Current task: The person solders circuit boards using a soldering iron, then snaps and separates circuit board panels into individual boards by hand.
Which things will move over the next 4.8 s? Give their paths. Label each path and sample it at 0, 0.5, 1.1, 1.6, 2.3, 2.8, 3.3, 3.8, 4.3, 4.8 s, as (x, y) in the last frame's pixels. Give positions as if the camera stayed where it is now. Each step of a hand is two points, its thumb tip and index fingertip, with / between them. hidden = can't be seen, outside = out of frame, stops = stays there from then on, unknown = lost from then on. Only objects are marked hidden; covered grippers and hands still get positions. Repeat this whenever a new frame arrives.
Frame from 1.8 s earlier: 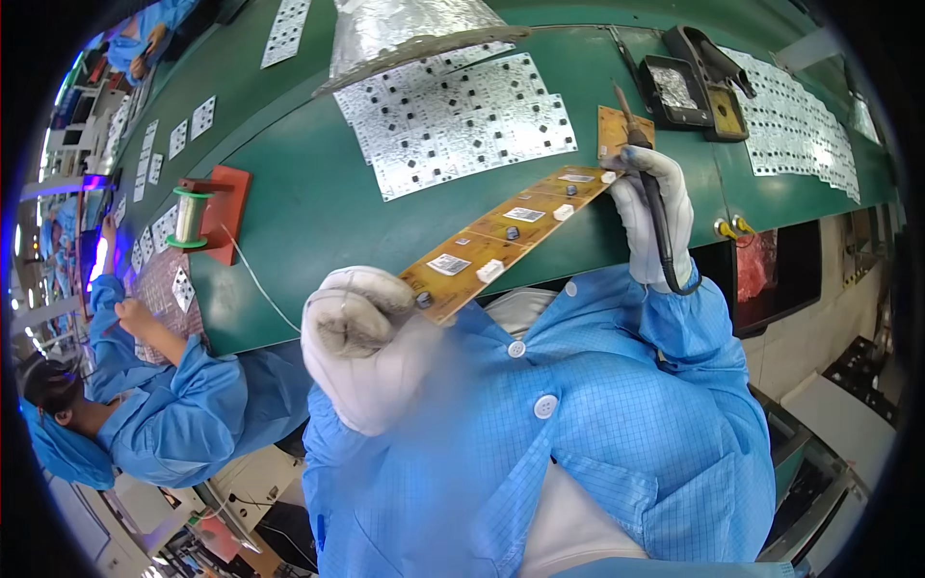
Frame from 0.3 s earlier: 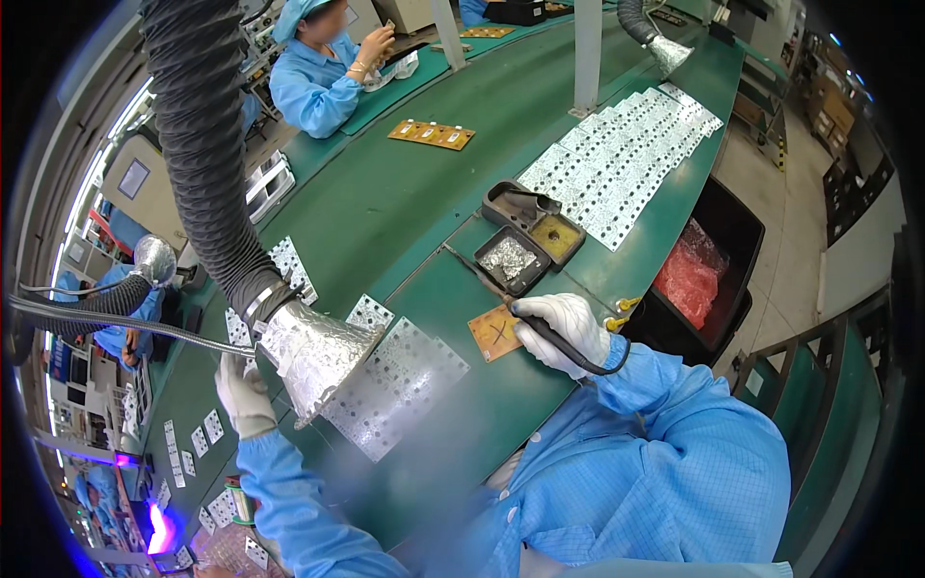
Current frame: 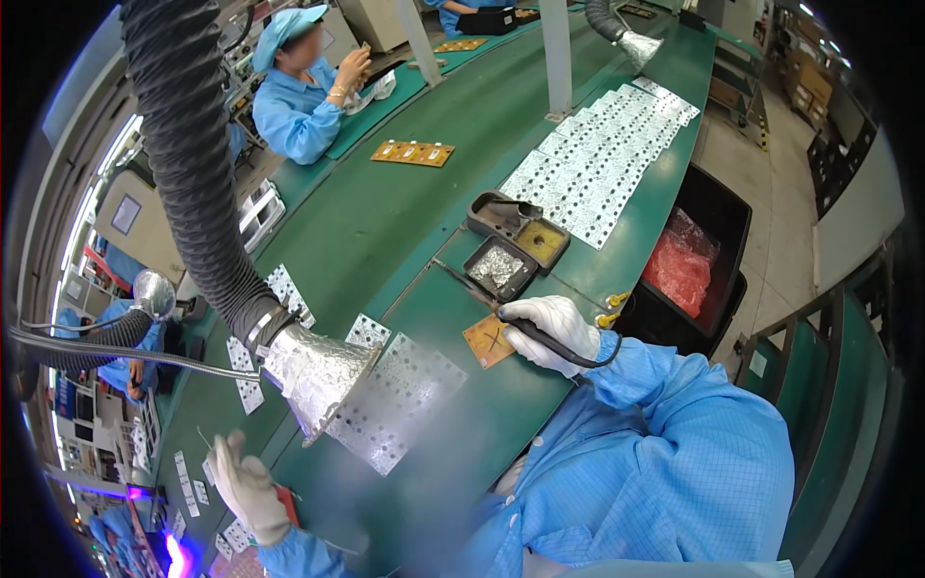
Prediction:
black soldering iron: (528, 328) (521, 329) (541, 318) (477, 184) (450, 154) (446, 198) (439, 283) (430, 450) (428, 452) (474, 420)
solder wire: (330, 545) (327, 577) (331, 565) (273, 510) hidden hidden outside outside outside (349, 569)
white and orange circuit board panel: (412, 153) (412, 153) (412, 153) (412, 153) (403, 156) hidden hidden hidden (494, 403) (463, 439)
left hand: (233, 458)/(223, 436) (458, 490)/(458, 501) (422, 476)/(436, 480) outside/(199, 535) outside/(222, 539) outside/(235, 547) outside outside (371, 524)/(395, 521) (432, 477)/(422, 479)
right hand: (511, 333)/(510, 314) (507, 335)/(504, 316) (522, 317)/(518, 302) (448, 192)/(453, 174) (434, 162)/(448, 138) (425, 144)/(442, 116) (530, 163)/(517, 108) (460, 469)/(431, 460) (460, 471)/(442, 464) (474, 440)/(457, 429)

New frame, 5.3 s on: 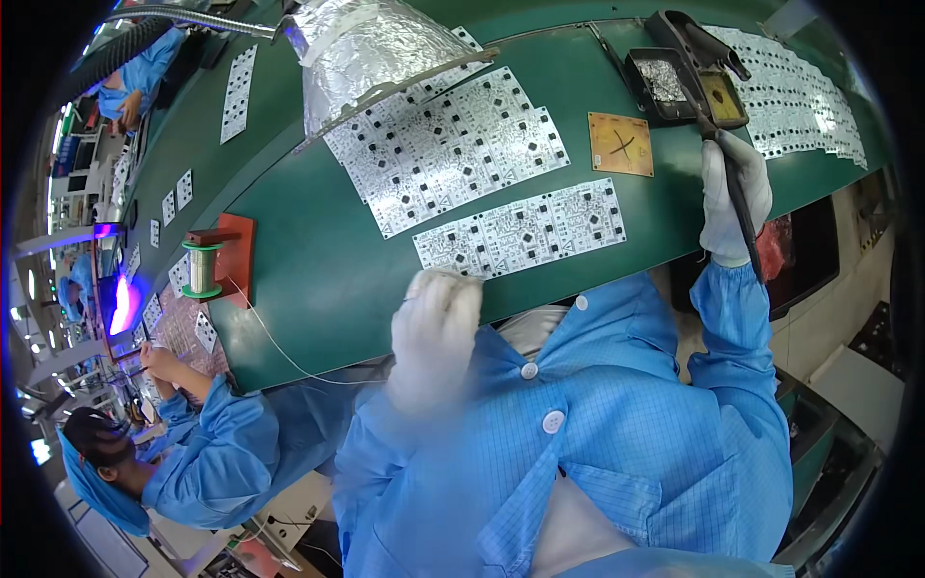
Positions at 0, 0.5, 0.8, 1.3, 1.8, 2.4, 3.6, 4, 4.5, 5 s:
black soldering iron: (727, 171) (683, 175) (678, 171) (660, 195) (557, 195) (515, 181) (685, 175) (682, 209) (690, 210) (668, 200)
solder wire: (293, 361) (296, 370) (290, 381) (282, 382) (283, 381) (278, 381) (277, 382) (279, 372) (275, 379) (279, 382)
white and orange circuit board panel: (523, 233) (520, 235) (520, 235) (520, 235) (520, 236) (520, 235) (519, 230) (529, 236) (527, 257) (542, 257)
left hand: (471, 299)/(473, 291) (490, 297)/(481, 294) (459, 304)/(452, 302) (420, 292)/(415, 291) (435, 258)/(419, 261) (440, 256)/(429, 261) (416, 270)/(407, 268) (419, 283)/(399, 285) (417, 333)/(378, 354) (452, 350)/(411, 382)
right hand: (706, 148)/(716, 133) (673, 165)/(672, 143) (674, 163)/(673, 140) (653, 196)/(646, 166) (565, 201)/(555, 176) (518, 192)/(517, 173) (658, 193)/(660, 167) (633, 216)/(653, 182) (646, 218)/(672, 184) (640, 207)/(654, 172)

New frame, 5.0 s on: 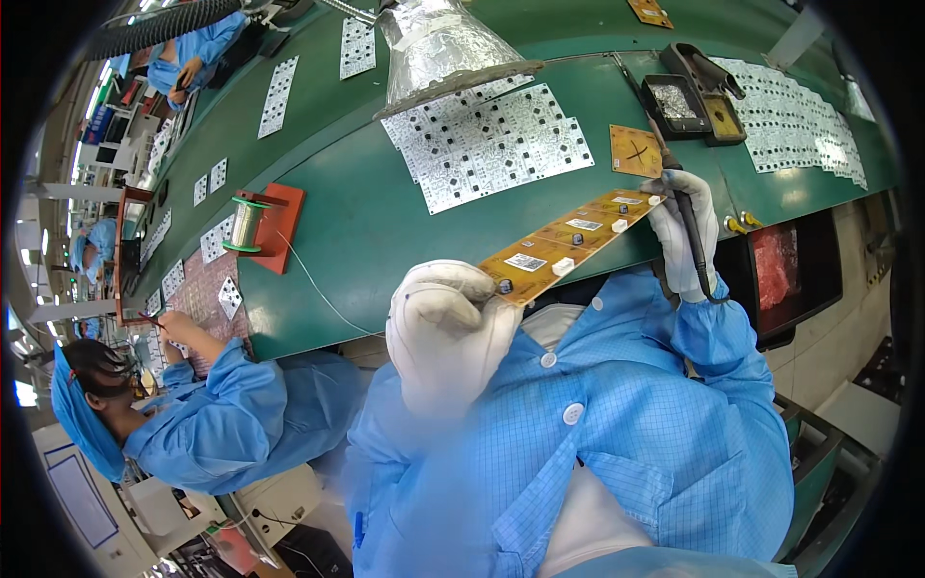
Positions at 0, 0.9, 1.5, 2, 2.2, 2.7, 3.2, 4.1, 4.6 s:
black soldering iron: (676, 188) (760, 94) (725, 79) stops
solder wire: (330, 303) (312, 326) (309, 315) (309, 324) (308, 329) (313, 328) (315, 331) (292, 369) (316, 344)
white and orange circuit board panel: (571, 240) (528, 247) (514, 187) (512, 196) (503, 198) (519, 210) (542, 214) (488, 260) (510, 196)
small circuit board marked with an X: (636, 152) (636, 152) (636, 152) (621, 188) (614, 202) (599, 214) (538, 263) (623, 124) (623, 124)
left hand: (494, 297)/(460, 309) (453, 271)/(437, 264) (389, 243)/(395, 216) (399, 255)/(396, 224) (402, 259)/(397, 226) (481, 277)/(447, 257) (497, 292)/(473, 278) (396, 288)/(386, 275) (489, 302)/(468, 245)
right hand: (655, 202)/(666, 172) (754, 87)/(746, 90) (624, 215)/(637, 156) (624, 168)/(633, 124) (619, 229)/(628, 165) (601, 239)/(612, 210) (570, 276)/(562, 264) (666, 161)/(676, 118) (631, 206)/(600, 188)

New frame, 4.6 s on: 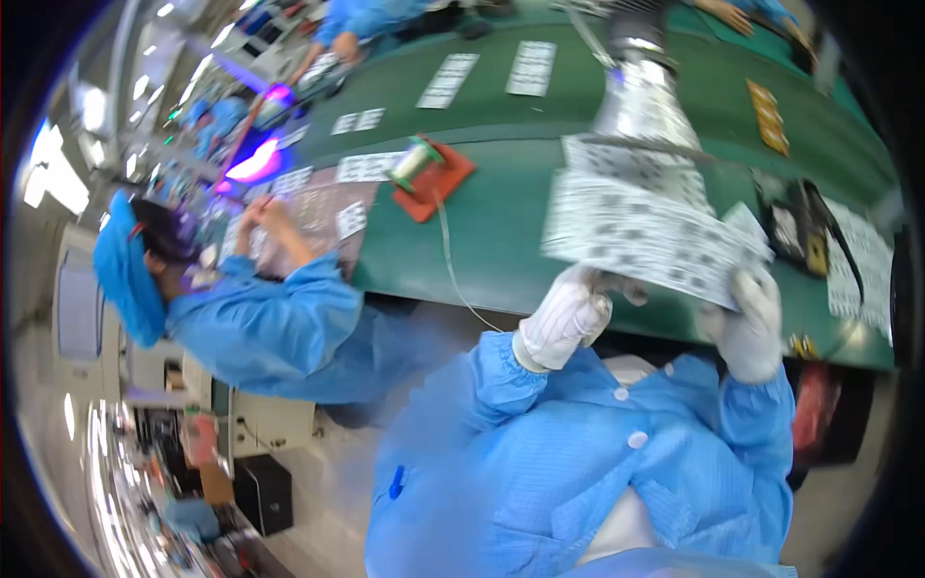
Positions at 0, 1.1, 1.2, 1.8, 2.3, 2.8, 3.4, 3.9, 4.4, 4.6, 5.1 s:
solder wire: (455, 285) (480, 269) (486, 268) (462, 263) (478, 250) (484, 255) (493, 253) (479, 237) (541, 193) (521, 200) (431, 223)
white and orange circuit board panel: (653, 243) (594, 230) (604, 247) (588, 239) (617, 215) (659, 220) (647, 220) (650, 260) (562, 77) stops
small white circuit board: hidden (684, 306) (697, 289) (720, 120) (681, 81) (681, 81) (681, 81) (681, 81) hidden hidden hidden
small white circuit board: hidden hidden hidden hidden hidden (699, 257) (699, 280) (777, 190) (674, 83) stops
left hand: (616, 313)/(617, 263) (615, 282)/(626, 239) (628, 293)/(638, 253) (590, 298)/(610, 264) (633, 285)/(654, 244) (623, 244)/(622, 226) (595, 262)/(620, 197) (613, 268)/(621, 246) (544, 84)/(540, 95) (499, 79)/(502, 103) (585, 212)/(549, 213)
right hand: (739, 280)/(719, 262) (678, 306)/(686, 282) (695, 287)/(701, 263) (716, 110)/(720, 124) (703, 241)/(694, 228) (704, 267)/(693, 260) (699, 296)/(703, 275) (771, 210)/(768, 194) (669, 85)/(676, 104) (702, 88)/(713, 85) (739, 225)/(753, 213)

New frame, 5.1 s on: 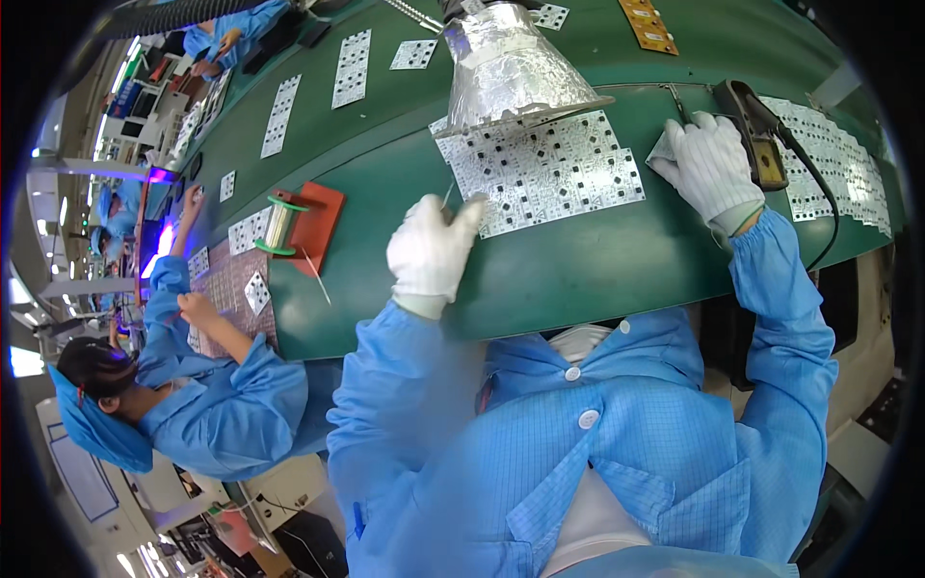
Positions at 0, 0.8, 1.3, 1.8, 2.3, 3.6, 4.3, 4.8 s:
solder wire: (321, 285) (357, 316) (377, 323) (359, 330) (359, 351) (339, 296) (371, 336) (376, 328)
small circuit board marked with an X: (663, 153) (702, 211) (589, 342) (744, 193) (566, 317) (675, 200) stops
white and orange circuit board panel: (561, 194) (556, 217) (581, 237) (566, 261) (580, 238) (456, 309) (456, 282) (490, 282)
small white circuit board: hidden hidden hidden hidden hidden (608, 246) (598, 301) (622, 203)
left hand: (480, 205)/(442, 218) (496, 261)/(470, 238) (504, 278)/(483, 273) (486, 311)/(480, 308) (531, 330)/(504, 358) (520, 294)/(508, 261) (526, 296)/(496, 260) (551, 316)/(526, 268)
right hand: (668, 159)/(682, 141) (703, 206)/(710, 170) (596, 336)/(605, 329) (744, 194)/(749, 171) (582, 300)/(586, 259) (614, 253)/(610, 236) (589, 304)/(585, 271) (625, 222)/(628, 197)

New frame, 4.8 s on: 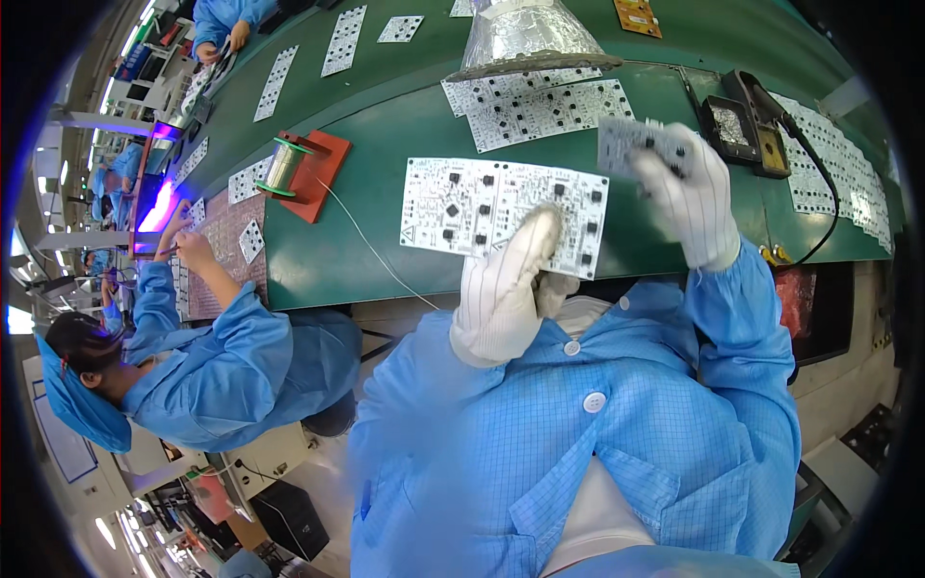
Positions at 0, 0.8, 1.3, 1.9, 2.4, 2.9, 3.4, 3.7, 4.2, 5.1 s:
solder wire: (379, 257) (362, 251) (352, 256) (359, 251) (355, 265) (364, 262) (357, 259) (328, 238) (443, 164) (332, 244)
white and orange circuit board panel: (503, 215) (464, 193) (484, 195) (572, 202) (506, 209) (512, 217) (521, 214) (421, 181) (398, 43) (379, 42)
small white circuit board: (639, 149) (554, 293) (613, 9) (574, 15) stops
small white circuit board: hidden hidden hidden hidden (627, 204) (618, 189) (640, 170) (706, 62) (664, 13) (643, 2)
white and orange circuit board panel: (637, 16) (637, 16) (637, 16) (637, 16) (637, 16) (637, 16) (637, 16) (637, 16) (637, 16) (701, 5)
left hand: (560, 260)/(540, 204) (511, 203)/(518, 185) (515, 247)/(523, 200) (530, 210)/(525, 191) (507, 205)/(499, 187) (508, 204)/(515, 220) (526, 246)/(519, 196) (422, 203)/(420, 174) (382, 34)/(380, 59) (450, 180)/(460, 210)
right hand: (639, 176)/(642, 152) (609, 272)/(604, 266) outside/(657, 4) (625, 218)/(613, 218) (641, 215)/(625, 200) (633, 217)/(634, 198) (658, 202)/(661, 189) (705, 66)/(712, 70) outside (723, 37)/(692, 11)

